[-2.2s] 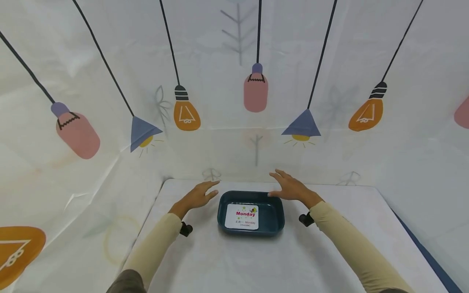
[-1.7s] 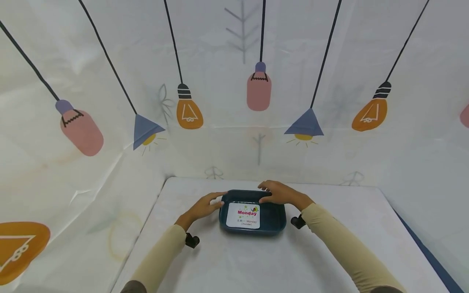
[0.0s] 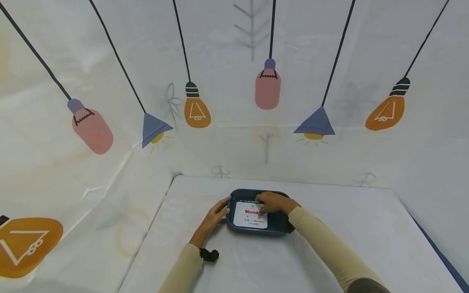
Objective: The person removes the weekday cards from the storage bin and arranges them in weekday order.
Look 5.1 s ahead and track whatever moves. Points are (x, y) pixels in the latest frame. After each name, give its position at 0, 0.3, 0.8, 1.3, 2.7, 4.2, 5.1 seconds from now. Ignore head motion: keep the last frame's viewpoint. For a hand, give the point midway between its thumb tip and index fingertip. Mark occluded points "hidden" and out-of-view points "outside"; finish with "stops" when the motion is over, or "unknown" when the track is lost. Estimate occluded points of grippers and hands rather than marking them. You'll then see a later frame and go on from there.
white Monday card: (251, 215) (251, 215) (251, 215) (250, 215) (262, 205) (316, 198) (311, 197)
right hand: (258, 211) (258, 213) (257, 215) (257, 214) (264, 199) (323, 195) (320, 195)

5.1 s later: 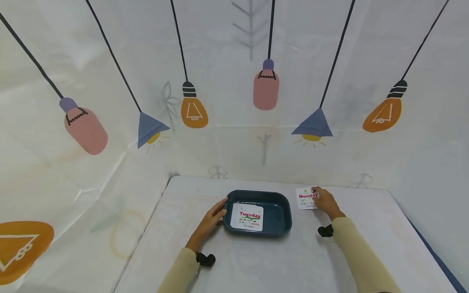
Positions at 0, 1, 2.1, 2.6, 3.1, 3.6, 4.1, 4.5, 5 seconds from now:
right hand: (317, 196) (314, 198) (313, 199) (310, 194) (290, 189) (270, 194) (260, 200) (257, 205) (255, 208)

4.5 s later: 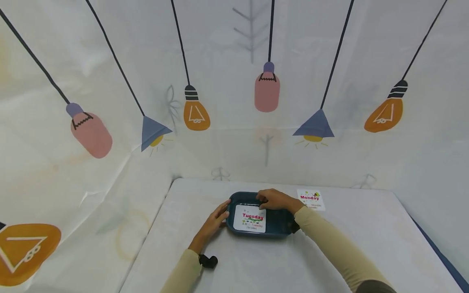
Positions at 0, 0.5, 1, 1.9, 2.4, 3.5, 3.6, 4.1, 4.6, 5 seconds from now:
white Tuesday card: (250, 219) (250, 219) (250, 219) (250, 219) (249, 218) (254, 214) (254, 213) (262, 211) (266, 209) (276, 207)
right hand: (259, 206) (258, 209) (257, 212) (255, 219) (255, 218) (256, 209) (256, 208) (263, 205) (270, 206) (283, 205)

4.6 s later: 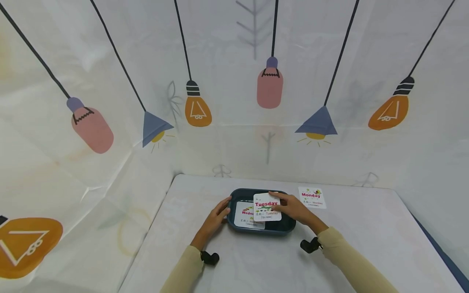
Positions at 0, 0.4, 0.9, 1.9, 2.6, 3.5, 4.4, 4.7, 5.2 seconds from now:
white Tuesday card: (267, 207) (278, 205) (304, 197) (338, 192) (336, 195) (336, 197) stops
right hand: (272, 203) (284, 202) (312, 194) (351, 187) (348, 191) (349, 195) (346, 202) stops

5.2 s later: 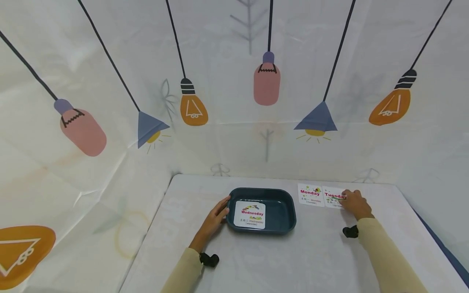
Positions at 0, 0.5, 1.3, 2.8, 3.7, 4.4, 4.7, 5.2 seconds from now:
right hand: (347, 201) (351, 200) (316, 190) (260, 200) (254, 209) (254, 214) stops

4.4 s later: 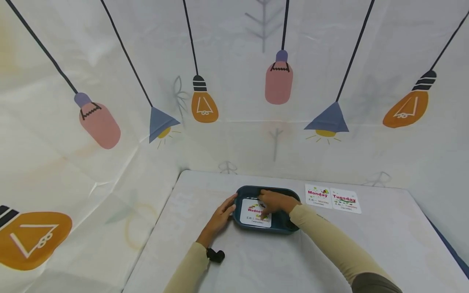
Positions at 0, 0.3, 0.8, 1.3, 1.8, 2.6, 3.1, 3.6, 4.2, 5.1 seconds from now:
white Wednesday card: (256, 213) (256, 213) (256, 213) (256, 213) (256, 212) (260, 209) (262, 203) (266, 201) (287, 199) (338, 195)
right hand: (261, 212) (261, 215) (259, 214) (260, 212) (260, 211) (260, 205) (262, 202) (271, 199) (293, 197) (350, 192)

